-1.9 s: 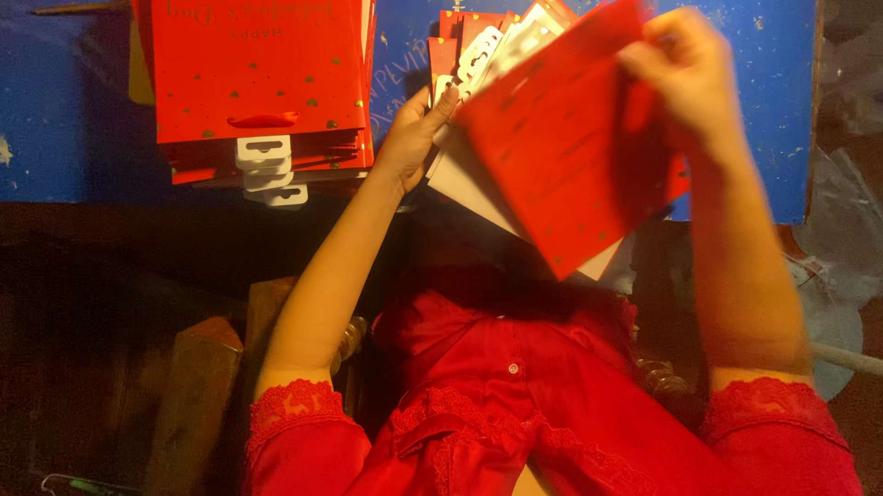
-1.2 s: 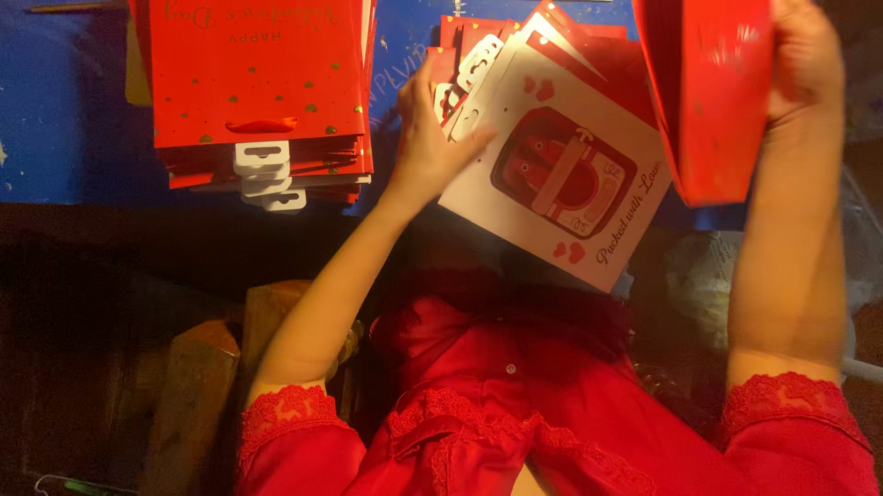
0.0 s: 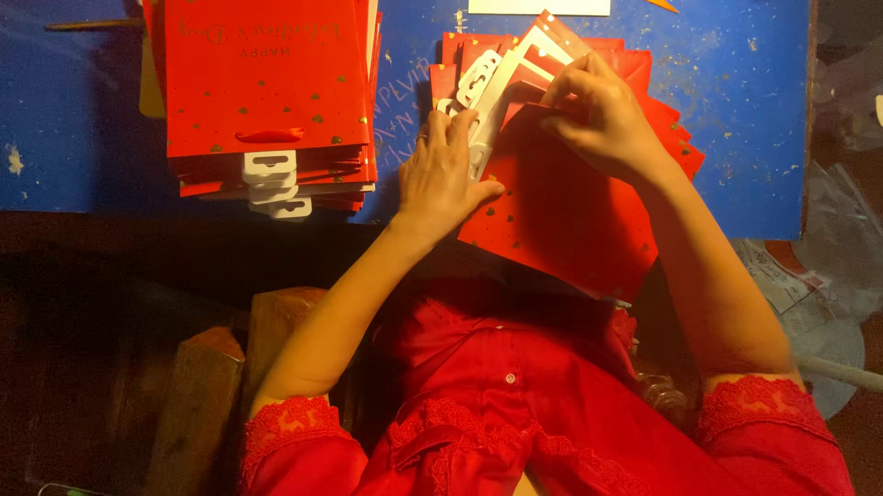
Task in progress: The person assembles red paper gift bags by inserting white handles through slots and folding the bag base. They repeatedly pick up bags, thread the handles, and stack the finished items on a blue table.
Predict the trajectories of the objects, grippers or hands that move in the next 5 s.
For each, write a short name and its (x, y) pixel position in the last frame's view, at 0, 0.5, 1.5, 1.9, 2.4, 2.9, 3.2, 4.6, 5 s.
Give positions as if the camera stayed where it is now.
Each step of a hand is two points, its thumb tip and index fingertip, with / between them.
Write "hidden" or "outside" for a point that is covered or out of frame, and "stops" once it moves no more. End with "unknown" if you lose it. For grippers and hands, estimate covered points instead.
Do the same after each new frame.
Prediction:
red Valentine's gift bag with gold hearts: (568, 196) (621, 171) (625, 187) (608, 171) (577, 175) (583, 160) (579, 161) (526, 72) (514, 107)
white 'Packed with Love' gift bag: (494, 117) (525, 224) (539, 189) (524, 153) (570, 266) (567, 270) (541, 273) hidden hidden
loose pile of red gift bags: (607, 90) (607, 90) (607, 90) (607, 90) (607, 90) (505, 83) (516, 61) (575, 76) (534, 104)
left hand: (499, 190)/(471, 115) (484, 150)/(459, 115) (523, 175)/(526, 173) (481, 200)/(462, 147) (488, 244)/(476, 217) (530, 167)/(519, 162) (514, 145)/(515, 136) unknown
right hand: (546, 124)/(550, 107) (658, 110)/(664, 110) (668, 120)/(655, 109) (645, 101)/(634, 82) (568, 96)/(595, 33) (567, 59)/(595, 60) (606, 43)/(602, 39) (627, 85)/(642, 65) (605, 91)/(620, 66)

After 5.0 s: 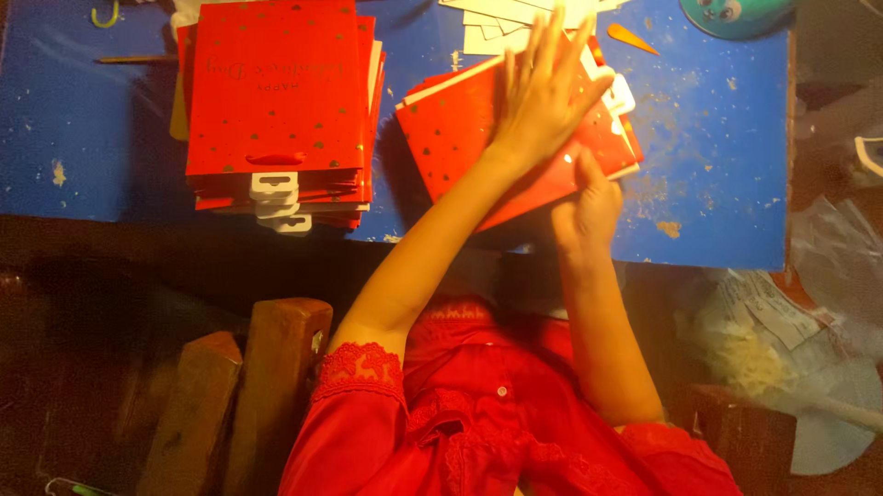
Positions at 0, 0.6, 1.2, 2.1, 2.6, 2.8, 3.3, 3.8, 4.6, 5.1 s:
red ribbon: hidden outside (567, 152) (600, 154) (619, 164) (630, 170) (705, 184) (757, 137) (753, 172) (851, 105)
left hand: (618, 68)/(598, 14) outside (567, 167)/(561, 165) (602, 157)/(621, 142) (596, 160)/(612, 145) (605, 161)/(620, 148) (709, 143)/(713, 141) (748, 127)/(746, 132) (748, 166)/(752, 164) (822, 145)/(819, 135)
right hand: (588, 125)/(603, 102) (570, 192)/(589, 159) (610, 169)/(592, 155) (619, 157)/(633, 139) (648, 169)/(653, 166) (663, 169)/(670, 169) outside (748, 121)/(750, 114) (680, 136)/(691, 126) (864, 112)/(863, 87)

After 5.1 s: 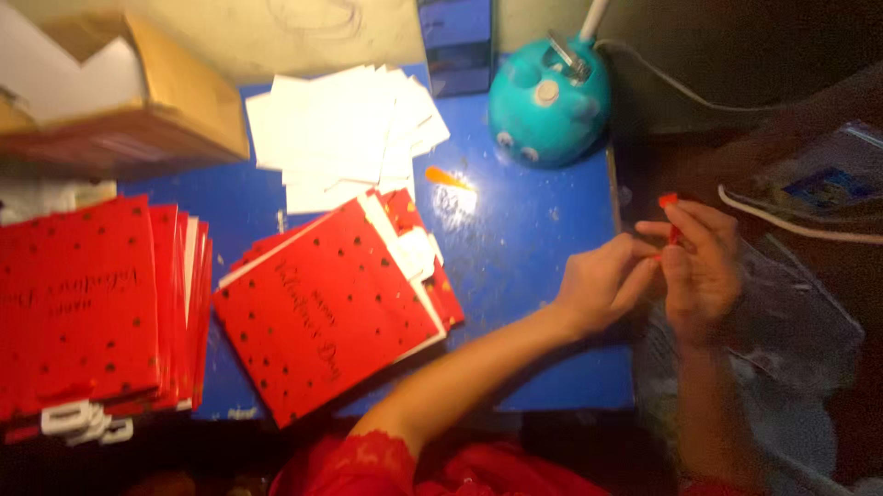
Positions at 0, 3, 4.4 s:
red Valentine's gift bag with gold hearts: (328, 310) (404, 264) (348, 288)
red ribbon: (671, 227) hidden (485, 305)
left hand: (656, 264)/(654, 252) (397, 212)/(390, 214) (429, 358)/(400, 275)
right hand: (676, 244)/(674, 213) (346, 294)/(333, 276) (496, 259)/(489, 243)

